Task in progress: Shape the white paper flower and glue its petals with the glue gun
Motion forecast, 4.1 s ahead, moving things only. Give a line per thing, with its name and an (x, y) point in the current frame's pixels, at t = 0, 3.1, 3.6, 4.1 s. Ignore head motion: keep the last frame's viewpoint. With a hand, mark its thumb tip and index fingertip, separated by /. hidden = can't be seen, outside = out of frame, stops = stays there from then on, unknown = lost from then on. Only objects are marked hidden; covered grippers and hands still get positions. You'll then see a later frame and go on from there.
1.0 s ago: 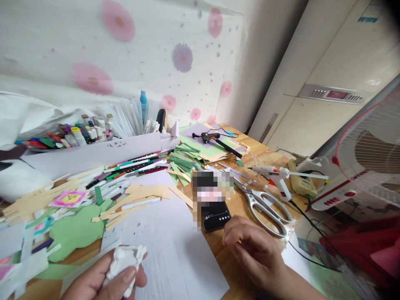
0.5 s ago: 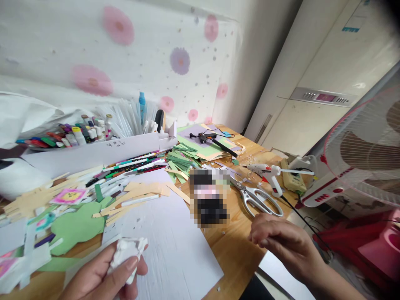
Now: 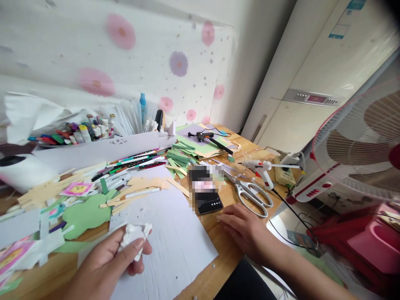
white paper flower: (135, 238) (100, 229) (96, 234) hidden
left hand: (145, 234)/(145, 238) (118, 225)/(116, 221) (128, 232)/(117, 220) unknown
right hand: (227, 225)/(216, 222) (138, 235)/(122, 245) (110, 243)/(124, 220) (112, 250)/(113, 225)

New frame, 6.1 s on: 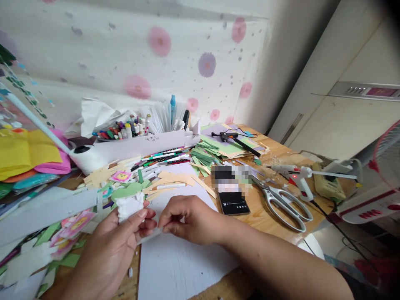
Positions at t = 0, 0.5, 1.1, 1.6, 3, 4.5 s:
white paper flower: (131, 208) (132, 208) (134, 207) (135, 207) (139, 210) (156, 218)
left hand: (151, 207)/(148, 203) (151, 207)/(147, 205) (151, 206)/(148, 203) (152, 206)/(151, 205) (155, 212)/(149, 211) (163, 218)/(164, 226)
right hand: (164, 231)/(162, 236) (151, 235)/(168, 228) (157, 225)/(157, 231) (155, 233)/(183, 233) (171, 219)/(164, 223) (163, 207)/(173, 213)

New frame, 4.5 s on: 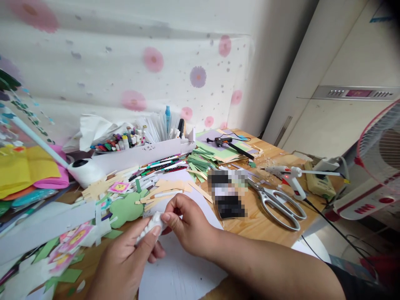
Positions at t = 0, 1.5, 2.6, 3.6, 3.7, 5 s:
white paper flower: (153, 226) (151, 238) (148, 239) (144, 237) (145, 236) hidden
white hot glue gun: (288, 175) (255, 252) (216, 264) (214, 262) (214, 262) (290, 173)
left hand: (161, 225)/(162, 234) (155, 234)/(162, 222) (153, 238)/(164, 225) (150, 235)/(162, 228) (150, 235)/(162, 227) unknown
right hand: (160, 214)/(170, 219) (227, 269)/(218, 254) (196, 274)/(190, 257) (195, 275)/(205, 273) (195, 272)/(207, 272) (286, 176)/(286, 174)

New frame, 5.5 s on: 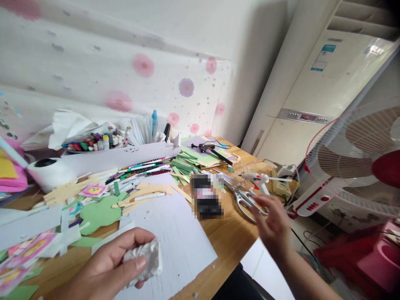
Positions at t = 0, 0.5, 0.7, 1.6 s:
white paper flower: hidden (136, 241) (145, 251) (146, 261)

